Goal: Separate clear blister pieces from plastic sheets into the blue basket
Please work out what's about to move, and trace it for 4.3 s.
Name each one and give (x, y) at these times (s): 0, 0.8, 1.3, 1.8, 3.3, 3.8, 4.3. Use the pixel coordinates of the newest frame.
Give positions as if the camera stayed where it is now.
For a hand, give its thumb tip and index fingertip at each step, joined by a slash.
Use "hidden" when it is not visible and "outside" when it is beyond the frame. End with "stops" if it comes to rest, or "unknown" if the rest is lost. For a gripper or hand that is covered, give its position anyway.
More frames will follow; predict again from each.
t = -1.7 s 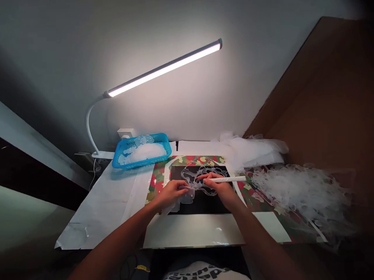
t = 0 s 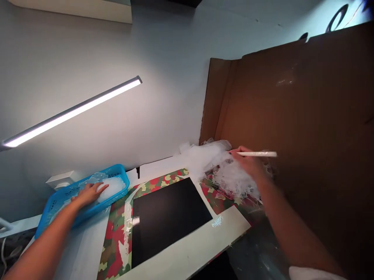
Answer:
white pen-shaped craft knife: (256, 154) (213, 159) (190, 188) (183, 181) (180, 179) (211, 207) (212, 220)
bunch of clear blister pieces: (109, 189) (99, 190) hidden hidden hidden hidden hidden
clear plastic blister sheet: (202, 158) (198, 157) (160, 187) (162, 206) (172, 218) (164, 212) (163, 211)
left hand: (106, 181)/(101, 183) (153, 182)/(154, 183) (139, 173)/(157, 177) (137, 212)/(138, 202) unknown
right hand: (231, 153)/(232, 158) (204, 155)/(204, 154) (173, 179)/(168, 170) (178, 185)/(175, 178) (181, 173)/(181, 174) (198, 200)/(205, 199) (201, 211)/(199, 213)

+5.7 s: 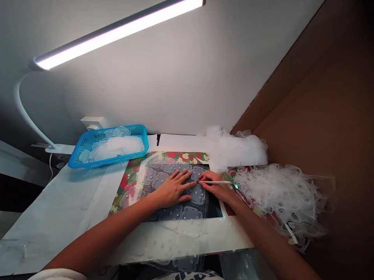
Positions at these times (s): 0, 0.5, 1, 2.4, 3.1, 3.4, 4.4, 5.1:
white pen-shaped craft knife: (216, 183) (207, 194) (227, 183) (197, 179) (219, 171) (211, 158) (186, 171) (180, 178)
clear plastic blister sheet: (175, 204) (174, 205) (176, 207) (172, 212) (172, 211) (173, 210) (165, 210) (167, 210)
bunch of clear blister pieces: hidden hidden (195, 174) hidden (172, 174) (176, 177) hidden hidden
left hand: (192, 198)/(197, 183) (191, 198)/(199, 187) (194, 165)/(197, 175) (175, 191)/(181, 180) (182, 162)/(182, 173) (184, 171)/(185, 169) (166, 184)/(172, 173) (165, 184)/(171, 177)
right hand: (200, 181)/(204, 185) (200, 181)/(199, 183) (208, 176)/(210, 180) (186, 178)/(189, 181) (201, 165)/(204, 170) (193, 163)/(199, 167) (174, 171)/(178, 175) (174, 170)/(175, 174)

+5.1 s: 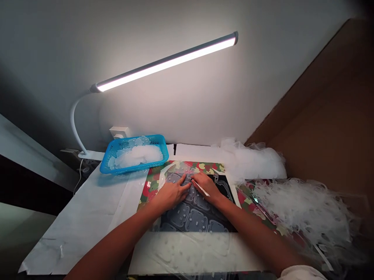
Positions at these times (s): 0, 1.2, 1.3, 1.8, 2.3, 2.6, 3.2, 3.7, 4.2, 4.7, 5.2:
white pen-shaped craft knife: (201, 188) (221, 164) (222, 166) (218, 163) (192, 175) (190, 174) (192, 173) (221, 169) (205, 166) (212, 167) (215, 167)
bunch of clear blister pieces: hidden (188, 188) (185, 190) (184, 188) (180, 191) (180, 192) (180, 192) (175, 194) (178, 192) stops
left hand: (187, 193)/(190, 186) (191, 180)/(189, 183) (187, 180)/(186, 182) (185, 180)/(184, 183) (169, 187)/(176, 177) (171, 188)/(176, 180) (173, 189)/(175, 187) (175, 174)/(178, 180) (181, 181)/(182, 181) (179, 178)/(175, 181) (180, 178)/(174, 180)
right hand: (195, 180)/(196, 183) (207, 166)/(212, 170) (206, 165)/(209, 170) (202, 167)/(207, 171) (180, 175)/(183, 178) (179, 174)/(181, 177) (186, 167)/(188, 170) (198, 167)/(202, 173) (189, 171)/(193, 175) (194, 169)/(197, 172) (197, 167)/(202, 170)

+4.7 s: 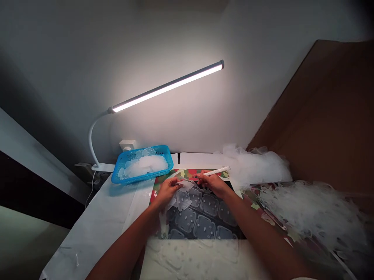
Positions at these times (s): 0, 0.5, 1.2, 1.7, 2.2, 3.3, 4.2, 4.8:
white pen-shaped craft knife: (215, 172) (218, 172) (211, 197) (224, 194) (227, 204) (270, 245) (260, 192) (251, 218)
clear plastic blister sheet: (198, 229) (198, 229) (196, 235) (199, 237) (201, 236) (201, 234) (207, 223) (204, 223)
bunch of clear blister pieces: (182, 198) (183, 198) (169, 201) (188, 201) (190, 200) (154, 163) (155, 164) hidden
left hand: (185, 185)/(180, 188) (185, 184)/(179, 187) (181, 192)/(185, 189) (184, 201)/(185, 200) (185, 198)/(186, 199) (161, 150)/(153, 153) (213, 200)/(213, 196) (219, 231)/(227, 216)
right hand: (198, 175)/(202, 178) (200, 173)/(206, 176) (193, 200)/(197, 204) (203, 196)/(204, 199) (212, 190)/(203, 189) (242, 211)/(234, 202) (250, 182)/(245, 182) (232, 213)/(233, 219)

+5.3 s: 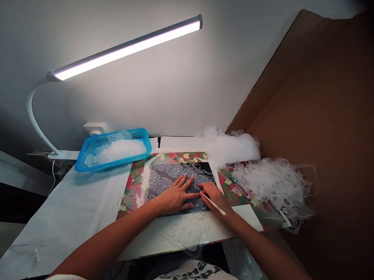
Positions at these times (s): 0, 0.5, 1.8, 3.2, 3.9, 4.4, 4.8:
white pen-shaped craft knife: (213, 203) (239, 195) (243, 170) (235, 193) (266, 194) (248, 225) (237, 230)
single clear blister piece: hidden (206, 180) (189, 177) (182, 195) (203, 194) (204, 195) (204, 198)
small metal thread snips: (237, 185) (237, 185) hidden (243, 180) (274, 175) (217, 180) (212, 186)
left hand: (193, 207)/(202, 195) (200, 172)/(201, 185) (188, 170)/(185, 172) (190, 183)/(187, 180) (212, 182)/(203, 184) (211, 182)/(202, 182) (211, 188)/(203, 186)
right hand: (201, 193)/(199, 196) (218, 185)/(220, 190) (222, 168)/(224, 172) (234, 182)/(231, 179) (267, 175)/(263, 175) (223, 188)/(210, 179) (216, 192)/(206, 183)

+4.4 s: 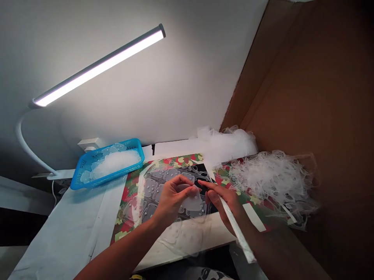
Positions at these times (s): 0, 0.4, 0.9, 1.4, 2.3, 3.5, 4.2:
white pen-shaped craft knife: (237, 229) (225, 235) (224, 237) (226, 241) (231, 247) (244, 240) (237, 199)
single clear blister piece: (192, 201) (191, 204) (190, 207) (191, 207) (192, 208) (190, 204) (131, 159)
small metal thread snips: (203, 184) (199, 192) (197, 194) (197, 195) (200, 198) (208, 193) (233, 184)
left hand: (197, 187)/(191, 188) (197, 193)/(191, 192) (196, 194)/(190, 194) (196, 198)/(189, 196) (200, 202)/(191, 198) (200, 201)/(190, 195) (139, 154)/(137, 156)
right hand: (210, 192)/(199, 183) (203, 197)/(194, 188) (202, 198)/(194, 190) (202, 201)/(193, 192) (205, 204)/(196, 194) (213, 199)/(204, 191) (229, 184)/(229, 180)

